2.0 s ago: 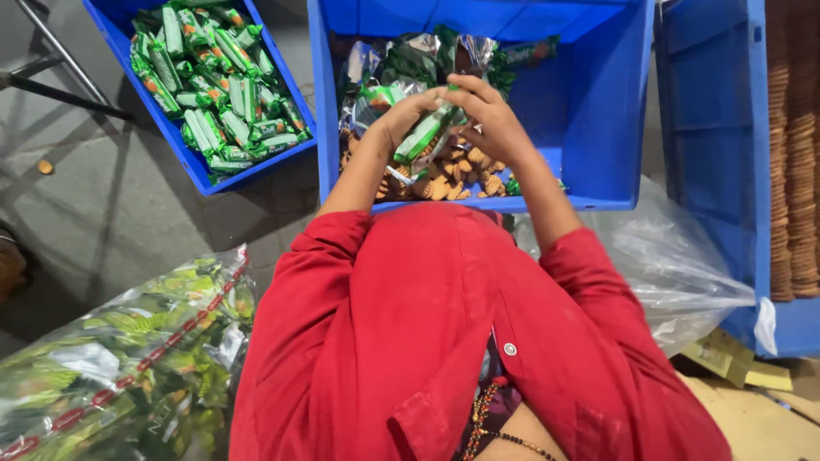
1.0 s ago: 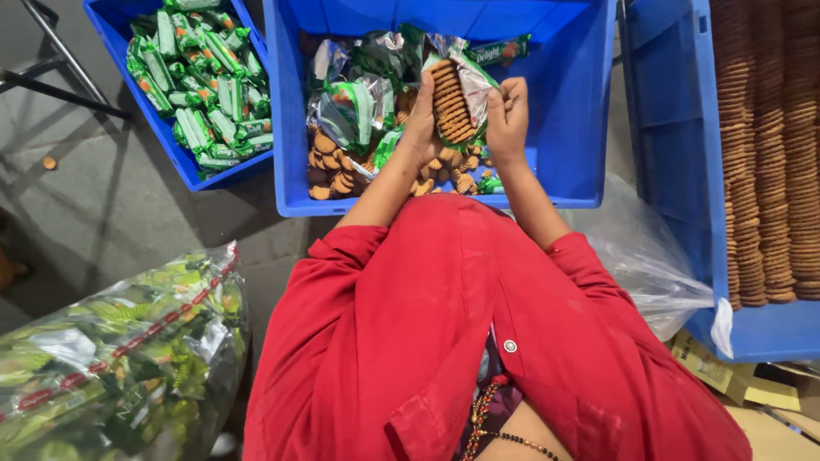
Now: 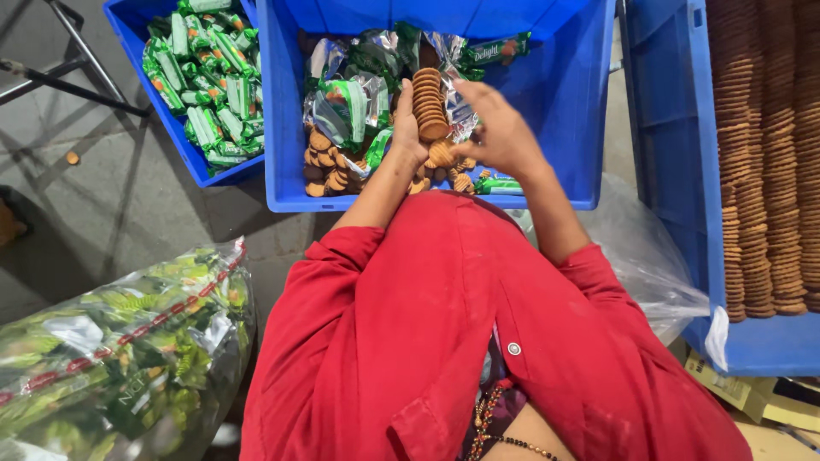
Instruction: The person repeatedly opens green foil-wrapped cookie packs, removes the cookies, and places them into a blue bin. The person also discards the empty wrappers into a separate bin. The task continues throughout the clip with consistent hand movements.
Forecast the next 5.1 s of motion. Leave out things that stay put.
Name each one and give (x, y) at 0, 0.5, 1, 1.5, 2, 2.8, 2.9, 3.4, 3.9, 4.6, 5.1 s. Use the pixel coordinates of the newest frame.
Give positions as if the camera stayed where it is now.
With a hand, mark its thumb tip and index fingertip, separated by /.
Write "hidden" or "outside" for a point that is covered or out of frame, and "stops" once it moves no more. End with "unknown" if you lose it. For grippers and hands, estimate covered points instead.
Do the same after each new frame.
green foil cookie pack: (500, 186) (500, 186) (509, 195) (469, 127) (465, 115) (450, 108) (444, 106) (425, 114) (420, 70) (448, 83) (460, 96)
bunch of empty green foil wrappers: (346, 109) (375, 92) (339, 94) stops
left hand: (405, 80)/(435, 86) (381, 133)/(375, 125) (374, 155)/(373, 148) (447, 110)/(468, 111) (456, 104)/(461, 88) (447, 85)/(445, 69) (438, 79)/(438, 64) (430, 81)/(444, 81) (420, 76)/(425, 62) (432, 78)/(437, 64) (411, 79)/(430, 77)
right hand: (452, 151)/(461, 81) (493, 146)/(500, 130) (502, 200)/(499, 191) (476, 120)/(466, 116) (482, 113)/(484, 106) (478, 85)/(482, 86) (467, 87)/(470, 89) (462, 121)/(463, 84) (437, 110)/(450, 110) (454, 94)/(457, 103) (477, 89)/(494, 84)

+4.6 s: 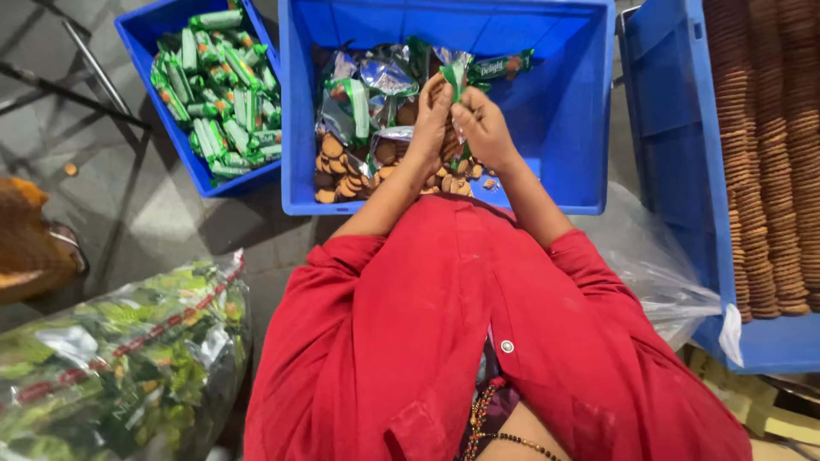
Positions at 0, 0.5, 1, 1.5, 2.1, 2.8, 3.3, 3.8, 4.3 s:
green foil cookie pack: (454, 92) (464, 105) (468, 124) hidden hidden (474, 147) stops
stack of round cookies: hidden (436, 117) (440, 119) (449, 138) (432, 152) (523, 125) outside (732, 228) (741, 236)
left hand: (440, 84)/(444, 72) (418, 86)/(437, 85) (425, 92)/(441, 80) (437, 96)/(453, 91) (416, 106)/(434, 107) (435, 102)/(427, 96) (392, 157)/(381, 150) (371, 169)/(368, 161) (372, 180)/(363, 174)
right hand: (462, 99)/(465, 107) (485, 93)/(501, 89) (449, 157)/(449, 83) (438, 167)/(451, 104) (428, 189)/(431, 123) (539, 148)/(515, 94) (808, 203)/outside (745, 261)/(733, 198) (738, 260)/(745, 192)

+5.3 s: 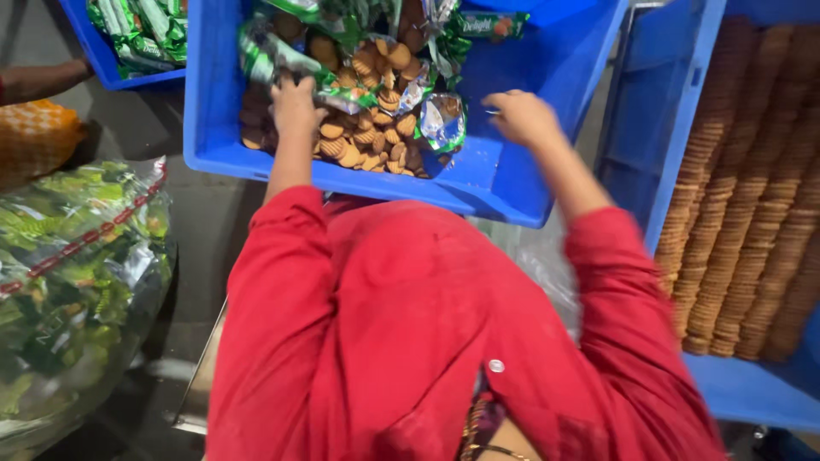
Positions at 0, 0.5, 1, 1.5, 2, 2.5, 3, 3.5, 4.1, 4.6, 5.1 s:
green foil cookie pack: (441, 122) (483, 109) hidden hidden hidden hidden hidden hidden hidden hidden hidden
bunch of empty green foil wrappers: (292, 67) (370, 129) (377, 60) (357, 141) (382, 127) (399, 142) (357, 141) (389, 123) (418, 135) (409, 145) (381, 109)
left hand: (313, 112)/(308, 87) (353, 131)/(342, 115) (371, 59)/(368, 25) (354, 153)/(362, 131) (359, 137)/(352, 99) (396, 144)/(404, 96) (352, 147)/(339, 120) (387, 131)/(389, 105) (401, 165)/(423, 130) (414, 148)/(445, 118) (418, 95)/(434, 70)
right hand: (492, 122)/(486, 99) (498, 104)/(500, 105) (429, 117)/(442, 100) (492, 133)/(492, 128) (501, 109)/(525, 84) (392, 138)/(384, 124) (387, 55)/(412, 10) (471, 98)/(485, 80) (421, 122)/(434, 103) (419, 119)/(433, 101) (435, 109)/(457, 98)

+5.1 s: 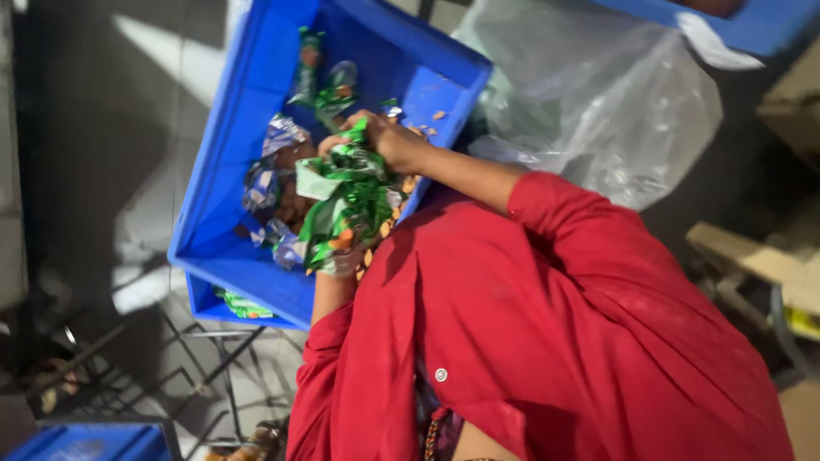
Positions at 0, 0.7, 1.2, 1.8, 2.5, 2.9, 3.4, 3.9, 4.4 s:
bunch of empty green foil wrappers: (343, 199) (360, 134) (363, 96) (564, 173) (572, 187) (538, 172) hidden hidden hidden
crumpled wad of green foil wrappers: hidden hidden hidden (525, 154) (525, 154) (525, 154) (228, 338) (296, 319) (241, 333)
clear plastic bag: (596, 102) (596, 102) (596, 102) (549, 73) (601, 176) (577, 110) stops
left hand: (358, 150)/(341, 131) (362, 130)/(350, 108) (378, 101)/(370, 76) (557, 170)/(567, 134) (565, 185)/(569, 169) (470, 147)/(473, 145) (359, 241)/(340, 229) (370, 222)/(374, 219) (325, 255)/(308, 254)
right hand: (354, 153)/(349, 131) (401, 98)/(406, 70) (474, 83)/(474, 73) (564, 78)/(563, 67) (750, 340)/(762, 317) (772, 95)/(781, 64) (332, 212)/(313, 214) (393, 210)/(377, 208) (331, 221)/(321, 221)

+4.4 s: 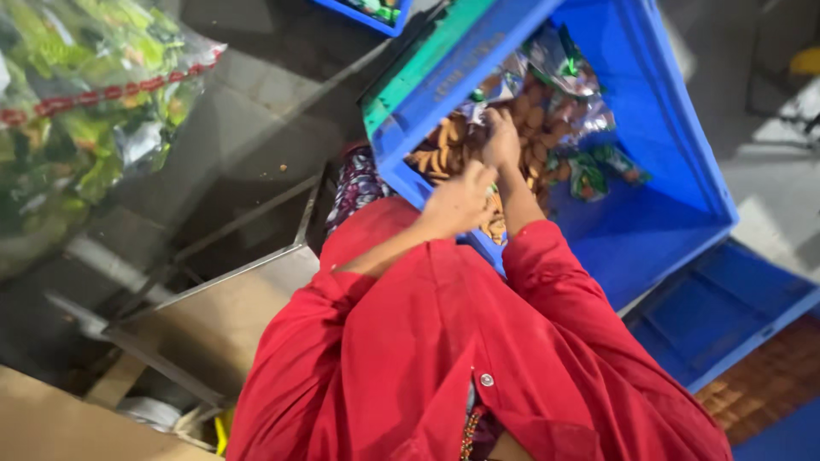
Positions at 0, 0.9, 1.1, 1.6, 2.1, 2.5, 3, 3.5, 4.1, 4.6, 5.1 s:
crumpled wad of green foil wrappers: (503, 207) (587, 80) (567, 89) (594, 106) (591, 139) (656, 173) (660, 194) (640, 199) (668, 249) (635, 243) (551, 263)
torn green foil wrapper: (583, 175) (583, 175) (583, 175) (583, 175) (583, 175) (583, 175) (583, 175) (563, 175) (495, 189) hidden hidden
left hand: (492, 202)/(493, 174) (459, 146)/(460, 136) (459, 149)/(470, 127) (458, 152)/(451, 137) (468, 176)/(470, 126) (452, 167)/(445, 154) (447, 163)/(440, 148) (440, 164)/(431, 152) (489, 181)/(501, 151) (487, 185)/(492, 158) (515, 175)/(529, 144)
right hand: (480, 133)/(483, 118) (479, 89)/(481, 79) (459, 145)/(464, 138) (530, 12)/(541, 15) (445, 155)/(440, 141) (544, 101)/(542, 100) (526, 176)/(536, 170) (534, 170)/(545, 159) (483, 149)/(468, 139) (572, 142)/(585, 110) (558, 136)/(573, 122)

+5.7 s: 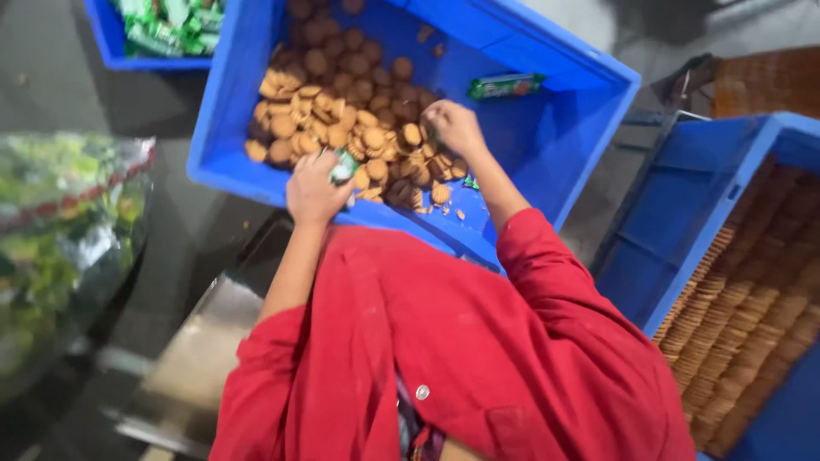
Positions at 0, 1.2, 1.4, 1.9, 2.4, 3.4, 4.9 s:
green Delight cookie pack: (505, 86) (505, 86) (505, 86) (505, 86) (505, 86) (505, 86) (533, 205)
crumpled wad of green foil wrappers: (342, 168) (396, 182) (343, 153) (301, 166) (318, 180) (488, 382) hidden
clear plastic bag: (531, 346) (531, 346) (531, 346) (531, 346) (531, 346) (455, 385) (580, 362)
left hand: (353, 179)/(339, 165) (398, 188)/(400, 150) (348, 165)/(350, 129) (300, 178)/(288, 138) (317, 174)/(312, 140) (473, 382)/(505, 378) (402, 236)/(399, 232)
right hand: (433, 115)/(431, 111) (499, 187)/(517, 180) (479, 174)/(484, 170) (410, 132)/(419, 138) (420, 200)/(426, 189) (458, 374)/(469, 368) (511, 212)/(527, 202)

